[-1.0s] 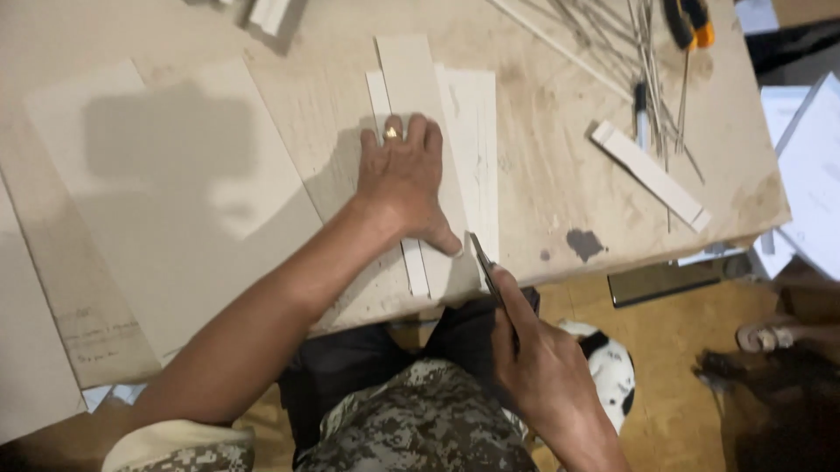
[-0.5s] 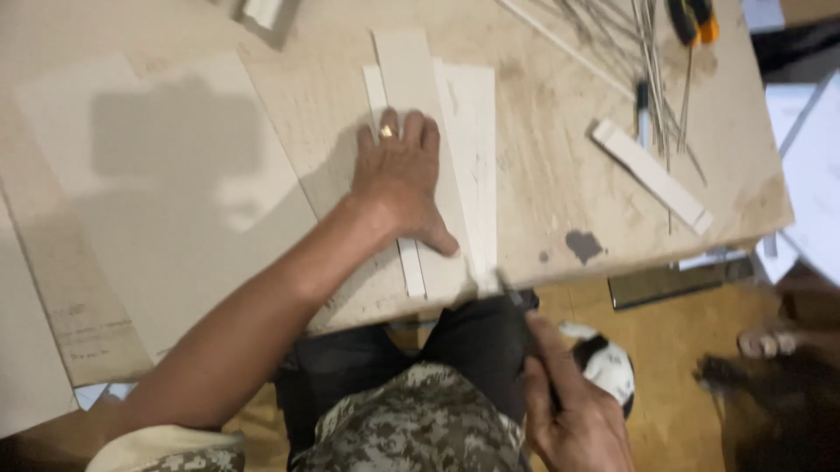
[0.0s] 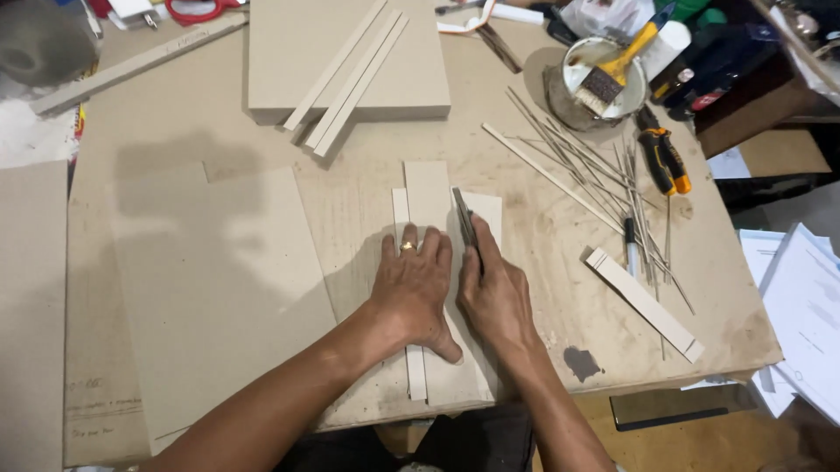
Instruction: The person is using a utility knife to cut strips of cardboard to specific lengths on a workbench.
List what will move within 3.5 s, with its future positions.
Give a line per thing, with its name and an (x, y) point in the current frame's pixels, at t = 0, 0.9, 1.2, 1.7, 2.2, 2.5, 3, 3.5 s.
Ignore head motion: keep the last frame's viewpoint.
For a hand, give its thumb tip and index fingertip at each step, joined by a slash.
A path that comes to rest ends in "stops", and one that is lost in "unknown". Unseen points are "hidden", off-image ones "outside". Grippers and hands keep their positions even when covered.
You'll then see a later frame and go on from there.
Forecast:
dark utility knife: (466, 223) (468, 239) (481, 328) (499, 440) (515, 323) (474, 226) (462, 215) (480, 312)
right hand: (471, 255)/(473, 219) (472, 261)/(470, 229) (487, 370)/(488, 318) outside/(507, 436) (518, 367)/(521, 320) (481, 255)/(480, 218) (469, 238)/(470, 208) (489, 344)/(485, 302)

